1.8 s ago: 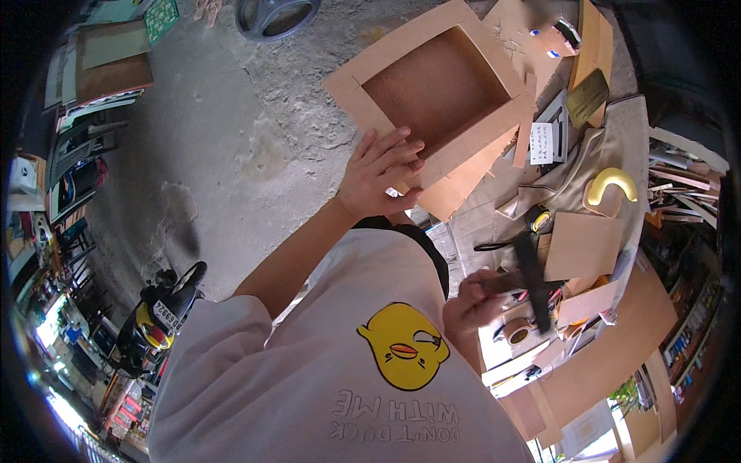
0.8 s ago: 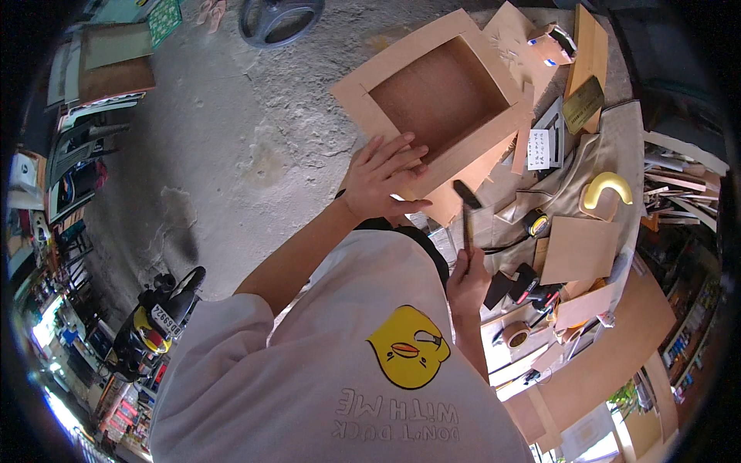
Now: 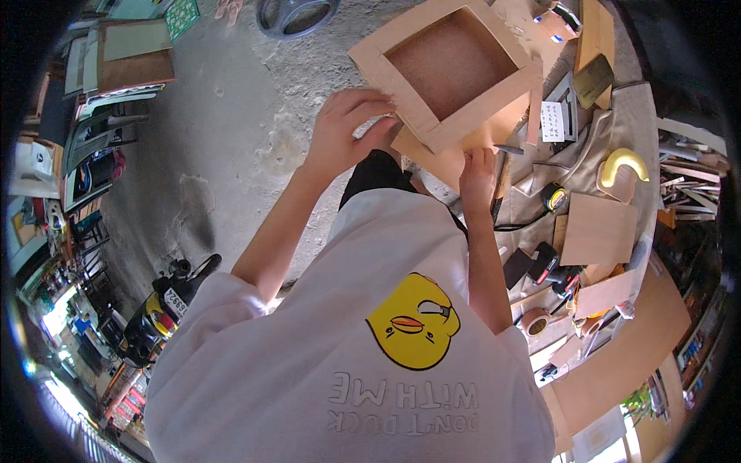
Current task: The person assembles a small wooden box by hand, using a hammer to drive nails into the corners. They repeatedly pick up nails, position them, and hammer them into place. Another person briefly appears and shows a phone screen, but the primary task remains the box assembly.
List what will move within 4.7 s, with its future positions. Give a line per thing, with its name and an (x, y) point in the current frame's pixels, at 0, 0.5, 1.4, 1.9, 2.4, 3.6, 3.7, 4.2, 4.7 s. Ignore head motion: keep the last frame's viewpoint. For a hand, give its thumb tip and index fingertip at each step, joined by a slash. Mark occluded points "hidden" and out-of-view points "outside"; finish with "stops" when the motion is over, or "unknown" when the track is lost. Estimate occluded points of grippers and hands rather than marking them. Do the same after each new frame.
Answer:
hammer with wooden handle: (504, 174) (504, 174) (504, 174) (504, 172) (525, 187) (508, 218) (467, 178) (522, 240) (493, 188)
small nail: hidden hidden (458, 184) (447, 141) (446, 142) hidden hidden hidden hidden
left hand: (393, 129)/(394, 113) (419, 179)/(424, 172) (452, 191)/(453, 185) (442, 148)/(440, 143) (440, 149)/(442, 143) (439, 163)/(436, 137) stops
right hand: (466, 155)/(471, 153) (471, 155)/(474, 154) (457, 186)/(470, 177) (491, 195)/(508, 190) (511, 205)/(514, 200) (483, 223)/(490, 218) (477, 216)/(482, 212) (477, 223)/(481, 221) (474, 214)/(480, 211)

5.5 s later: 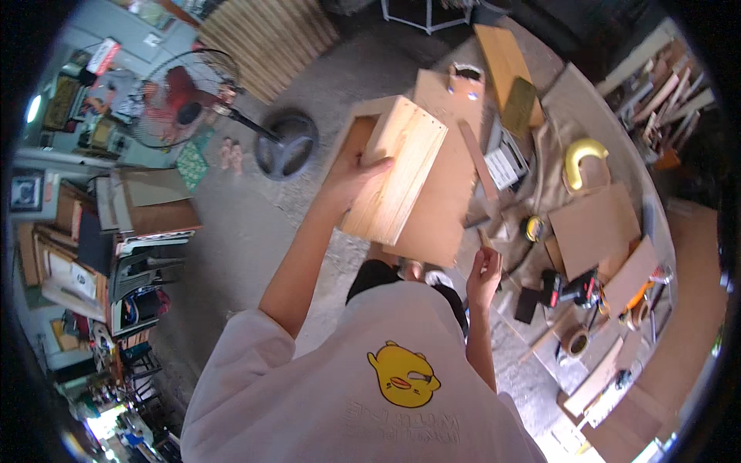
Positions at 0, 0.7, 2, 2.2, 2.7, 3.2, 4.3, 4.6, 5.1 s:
wooden box: (384, 168) (306, 170) (308, 198) (317, 201) (280, 193) (276, 192) (331, 200) (270, 190) (248, 195)
left hand: (389, 163)/(382, 161) (245, 201)/(270, 176) (263, 196)/(291, 192) (264, 195)/(291, 192) (251, 200)/(279, 196) (236, 198)/(262, 194) (250, 201)/(275, 191) (242, 205)/(258, 186) (231, 215)/(240, 192)
right hand: (478, 252)/(480, 250) (404, 185)/(370, 178) (356, 170)/(337, 172) (364, 178)/(346, 178) (304, 183)/(290, 178) (327, 177)/(305, 184) (397, 217)/(388, 203) (389, 230)/(374, 235) (364, 238)/(357, 245)

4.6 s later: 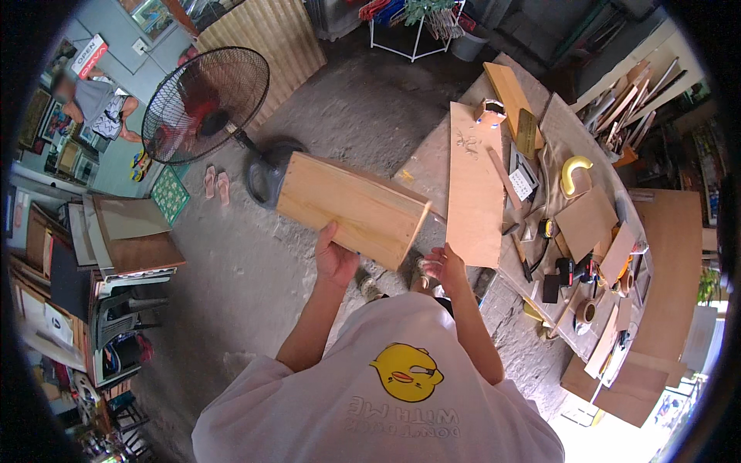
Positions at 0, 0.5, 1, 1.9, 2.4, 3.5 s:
wooden box: (353, 208) (312, 215) (350, 206) (432, 188) (429, 193) (391, 191)
left hand: (332, 223)/(340, 204) (302, 237)/(302, 212) (352, 231)/(352, 209) (360, 236)/(405, 225) (368, 198)/(389, 190) (365, 193)/(379, 174)
right hand: (446, 242)/(431, 249) (435, 250)/(424, 258) (392, 254)/(366, 249) (481, 214)/(469, 201) (491, 228)/(478, 212) (447, 200)/(459, 176)

